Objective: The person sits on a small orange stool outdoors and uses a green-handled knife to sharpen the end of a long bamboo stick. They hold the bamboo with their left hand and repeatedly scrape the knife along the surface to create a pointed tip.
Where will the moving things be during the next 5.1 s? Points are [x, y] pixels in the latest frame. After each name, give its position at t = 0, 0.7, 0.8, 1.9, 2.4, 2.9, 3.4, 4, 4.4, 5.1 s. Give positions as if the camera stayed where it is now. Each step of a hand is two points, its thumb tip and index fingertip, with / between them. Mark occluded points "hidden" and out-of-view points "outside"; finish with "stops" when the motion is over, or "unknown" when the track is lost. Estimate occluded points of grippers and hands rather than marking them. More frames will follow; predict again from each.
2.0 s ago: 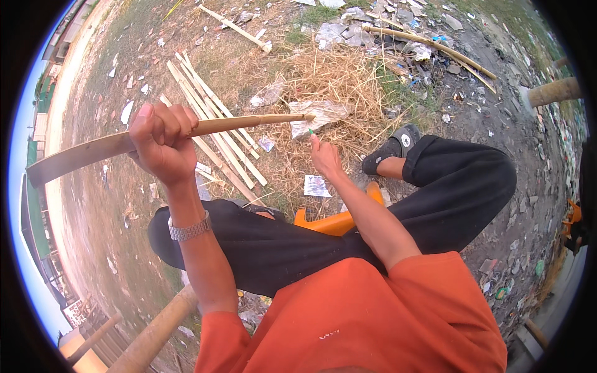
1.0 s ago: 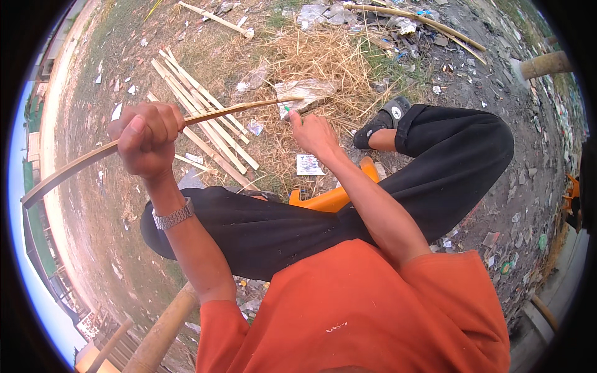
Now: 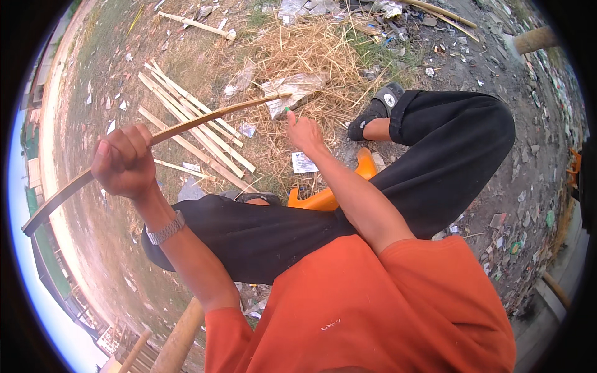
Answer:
long split bamboo stick: [166, 134] [162, 129] [162, 127] [166, 131] [165, 131] [159, 126] [147, 126] [136, 136] [143, 132] [150, 132]
green-handled knife: [286, 109] [279, 108] [286, 110] [278, 109] [282, 107] [277, 105] [295, 104] [296, 105] [277, 100] [267, 111]
left hand: [100, 148]/[113, 166] [96, 133]/[110, 162] [96, 133]/[112, 162] [101, 144]/[113, 167] [101, 142]/[112, 159] [95, 130]/[109, 157] [100, 124]/[116, 151] [106, 119]/[122, 148] [100, 123]/[117, 147] [92, 130]/[108, 155]
right hand: [291, 113]/[299, 130] [284, 116]/[290, 135] [287, 114]/[294, 134] [283, 113]/[294, 130] [289, 114]/[300, 124] [281, 110]/[289, 130] [297, 104]/[306, 120] [298, 107]/[305, 126] [283, 110]/[287, 111] [278, 114]/[288, 134]

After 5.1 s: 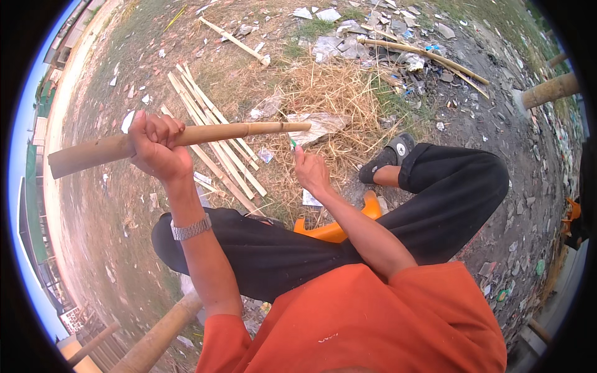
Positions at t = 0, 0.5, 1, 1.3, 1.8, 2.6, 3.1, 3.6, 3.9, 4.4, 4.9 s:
long split bamboo stick: [196, 134] [196, 134] [196, 134] [200, 133] [202, 131] [199, 133] [194, 137] [206, 136] stops
green-handled knife: [292, 142] [287, 137] [299, 137] [303, 137] [313, 136] [320, 138] [316, 138] [293, 138] [290, 136] [302, 143] [305, 140]
left hand: [138, 112]/[148, 142] [138, 111]/[145, 142] [138, 112]/[145, 143] [139, 112]/[147, 143] [140, 110]/[146, 145] [134, 114]/[142, 144] [133, 119]/[140, 145] [147, 120]/[154, 150] [150, 119]/[156, 149] [150, 114]/[156, 147] [150, 114]/[155, 146]
right hand: [301, 147]/[306, 167] [293, 144]/[297, 162] [303, 142]/[306, 160] [308, 143]/[310, 161] [315, 139]/[319, 156] [323, 141]/[326, 155] [319, 139]/[322, 153] [294, 140]/[302, 173] [295, 138]/[304, 170] [302, 141]/[308, 168] [306, 142]/[312, 164]

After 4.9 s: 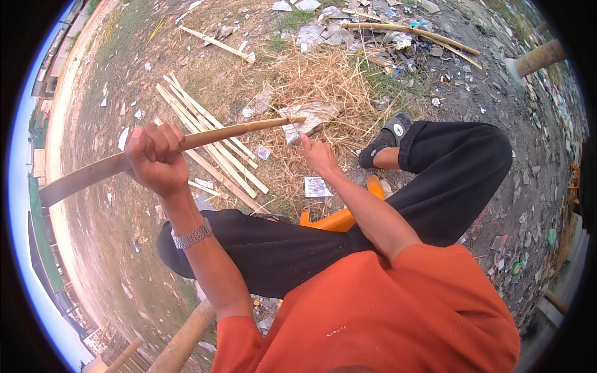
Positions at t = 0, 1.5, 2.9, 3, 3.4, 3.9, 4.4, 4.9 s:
long split bamboo stick: [196, 140] [193, 141] [204, 156] [207, 153] [206, 151] [204, 150] [203, 150] [199, 147]
green-handled knife: [299, 132] [311, 136] [299, 142] [289, 138] [301, 136] stops
left hand: [135, 131]/[145, 162] [132, 139]/[143, 168] [163, 152]/[162, 175] [166, 149]/[165, 172] [163, 148]/[162, 171] [159, 144]/[157, 167] [156, 142]/[157, 166] [151, 141]/[153, 165]
right hand: [300, 134]/[310, 156] [313, 136]/[317, 154] [303, 142]/[315, 171] [296, 144]/[308, 168] [303, 137]/[313, 164] [299, 139]/[310, 164] [304, 138]/[315, 160] [305, 136]/[313, 156]

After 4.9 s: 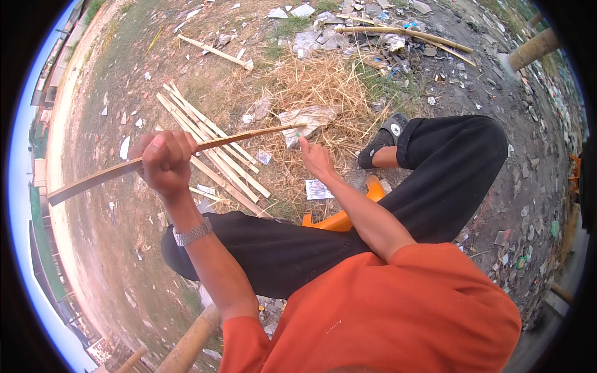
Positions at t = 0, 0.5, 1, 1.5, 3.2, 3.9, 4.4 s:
long split bamboo stick: [203, 145] [203, 144] [203, 149] [205, 154] [197, 149] [191, 147] [190, 147]
green-handled knife: [300, 136] [297, 133] [298, 138] [307, 131] [311, 134] [271, 133] [280, 134]
left hand: [157, 139]/[159, 163] [152, 137]/[155, 165] [153, 140]/[156, 168] [159, 146]/[162, 174] [144, 140]/[152, 168] [137, 131]/[150, 160] [138, 129]/[149, 159]
right hand: [304, 139]/[313, 159] [298, 136]/[305, 156] [300, 139]/[307, 159] [310, 132]/[319, 144] [314, 137]/[325, 149] [276, 136]/[286, 160] [281, 136]/[293, 158]

